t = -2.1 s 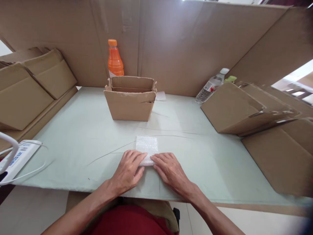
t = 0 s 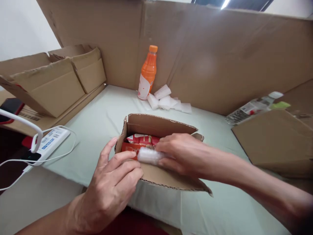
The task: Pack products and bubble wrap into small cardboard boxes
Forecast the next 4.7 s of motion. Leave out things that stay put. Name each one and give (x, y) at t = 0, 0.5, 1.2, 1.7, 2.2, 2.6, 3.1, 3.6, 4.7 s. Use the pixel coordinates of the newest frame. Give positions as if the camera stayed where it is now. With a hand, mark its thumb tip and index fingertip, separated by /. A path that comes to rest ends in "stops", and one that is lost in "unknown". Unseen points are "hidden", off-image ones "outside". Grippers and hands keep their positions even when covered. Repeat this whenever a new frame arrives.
small cardboard box with red snack packets: (159, 153) (158, 147) (170, 135) (110, 92) (103, 78) (104, 82) stops
small cardboard box with white carton: (274, 142) (274, 142) (274, 142) (274, 142) (274, 142) (274, 142) (274, 142) (274, 142) (167, 151)
left hand: (131, 172)/(143, 175) (120, 166)/(123, 152) (141, 167)/(135, 144) (110, 114)/(103, 106) (105, 96)/(103, 93) (104, 100)/(101, 96) (124, 117)/(122, 114) outside/(205, 212) (142, 167)/(134, 147)
right hand: (159, 157)/(163, 161) (199, 143)/(194, 136) (182, 149)/(181, 147) (115, 112)/(119, 102) (107, 98)/(113, 92) (108, 106)/(110, 101) (136, 172)/(134, 157) (260, 145)/(271, 134) (217, 170)/(212, 158)

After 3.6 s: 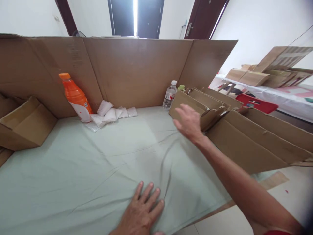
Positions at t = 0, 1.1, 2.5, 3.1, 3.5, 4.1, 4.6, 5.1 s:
small cardboard box with white carton: (191, 108) (115, 164) (96, 143) (84, 144) stops
bubble wrap sheet: hidden hidden (135, 117) (142, 144) (142, 144) (142, 144) (127, 165) (130, 162)
left hand: (162, 233)/(162, 200) (88, 201)/(77, 183) (80, 166)/(75, 160) (128, 201)/(130, 180) (156, 225)/(163, 197) (80, 199)/(82, 187) (116, 203)/(117, 178) (128, 183)/(128, 166)
right hand: (173, 121)/(174, 111) (149, 159)/(144, 151) (140, 135)/(136, 132) (116, 216)/(116, 219) (134, 177)/(130, 177) (162, 142)/(163, 144) (142, 186)/(147, 188) (146, 192)/(140, 185)

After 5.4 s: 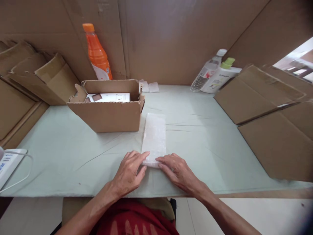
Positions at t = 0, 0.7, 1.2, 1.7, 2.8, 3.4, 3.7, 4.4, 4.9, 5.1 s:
small cardboard box with white carton: (110, 108) (110, 108) (110, 108) (110, 108) (110, 108) (110, 108) (110, 108) (113, 109) (77, 116) (37, 116)
bubble wrap sheet: (154, 140) (149, 150) (151, 158) (154, 155) (149, 159) (143, 93) (141, 94) (17, 86) stops
left hand: (145, 164)/(151, 152) (139, 166)/(143, 153) (137, 168)/(144, 154) (138, 162)/(134, 147) (131, 168)/(138, 152) (113, 147)/(117, 140) (112, 147)/(116, 141) (90, 126)/(85, 115) (79, 154)/(62, 142) (56, 146)/(31, 139)
right hand: (161, 162)/(155, 161) (159, 170)/(156, 160) (159, 169)/(155, 163) (159, 161)/(156, 153) (150, 156)/(147, 151) (138, 85)/(139, 85) (135, 96)/(134, 94) (141, 118)/(143, 109) (107, 116)/(110, 110) (75, 108)/(74, 98)

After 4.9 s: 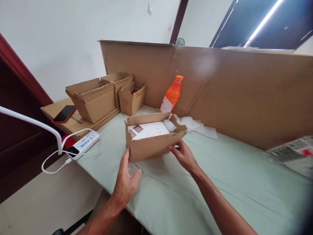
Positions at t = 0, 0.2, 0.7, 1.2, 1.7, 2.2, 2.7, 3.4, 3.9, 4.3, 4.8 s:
small cardboard box with white carton: (154, 137) (126, 123) (112, 111) (116, 115) stops
small cardboard box with white carton: hidden hidden hidden hidden hidden hidden hidden hidden (200, 184) (208, 178) (194, 148)
left hand: (138, 168)/(130, 149) (123, 149)/(112, 136) (118, 138)/(108, 129) (150, 172)/(152, 162) (186, 163)/(190, 157) (178, 156)/(179, 149) (179, 156)/(176, 150) (178, 158)/(176, 148) (158, 187)/(163, 165) (169, 180)/(166, 167) (167, 158)/(164, 149)
right hand: (170, 146)/(170, 141) (143, 125)/(144, 117) (123, 132)/(123, 125) (136, 169)/(135, 160) (185, 175)/(184, 165) (175, 138)/(173, 132) (193, 154)/(193, 150) unknown

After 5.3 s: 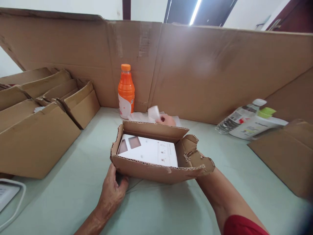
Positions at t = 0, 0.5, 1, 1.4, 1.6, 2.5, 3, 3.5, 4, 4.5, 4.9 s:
small cardboard box with white carton: (156, 155) (146, 151) (144, 149) (152, 155) (151, 137) (152, 141) stops
bubble wrap sheet: (155, 114) (197, 186) (192, 210) (192, 210) (192, 210) (188, 233) outside (156, 229) (156, 222) (157, 221) outside
left hand: (125, 175)/(123, 161) (123, 178)/(120, 168) (120, 180)/(119, 162) (120, 174)/(117, 157) (124, 175)/(115, 148) outside outside outside/(150, 210) outside outside/(146, 229) outside/(143, 230)
right hand: (162, 119)/(162, 121) (211, 205)/(213, 198) outside/(226, 234) (177, 177)/(176, 170) (178, 159)/(175, 153) outside outside/(153, 216) outside outside outside outside

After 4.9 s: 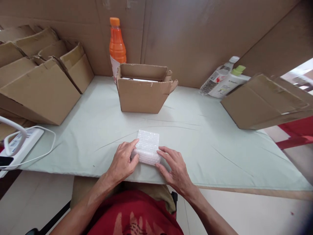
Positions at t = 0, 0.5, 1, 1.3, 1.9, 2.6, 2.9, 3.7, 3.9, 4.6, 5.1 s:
small cardboard box with white carton: (144, 90) (144, 90) (144, 90) (144, 90) (144, 90) (144, 90) (144, 90) (113, 117) (113, 116) (109, 92) (92, 71)
bubble wrap sheet: (147, 148) (143, 149) (147, 148) (175, 92) (165, 80) (144, 110) (137, 119) (137, 119) (137, 119) (137, 119) hidden
left hand: (136, 153)/(139, 140) (136, 154)/(129, 139) (143, 148)/(138, 135) (128, 115)/(124, 106) (128, 121)/(130, 113) (127, 119)/(129, 113) (122, 112)/(119, 103) (87, 136)/(82, 129) (88, 125)/(78, 117) (98, 112)/(100, 104) (98, 114)/(94, 106)
right hand: (157, 164)/(154, 154) (152, 155)/(149, 150) (156, 148)/(155, 145) (183, 93)/(184, 91) (168, 79)/(166, 82) (166, 77)/(170, 91) (187, 83)/(183, 86) (139, 137)/(137, 121) (135, 144)/(134, 125) (112, 114)/(118, 105) (98, 90)/(104, 90)

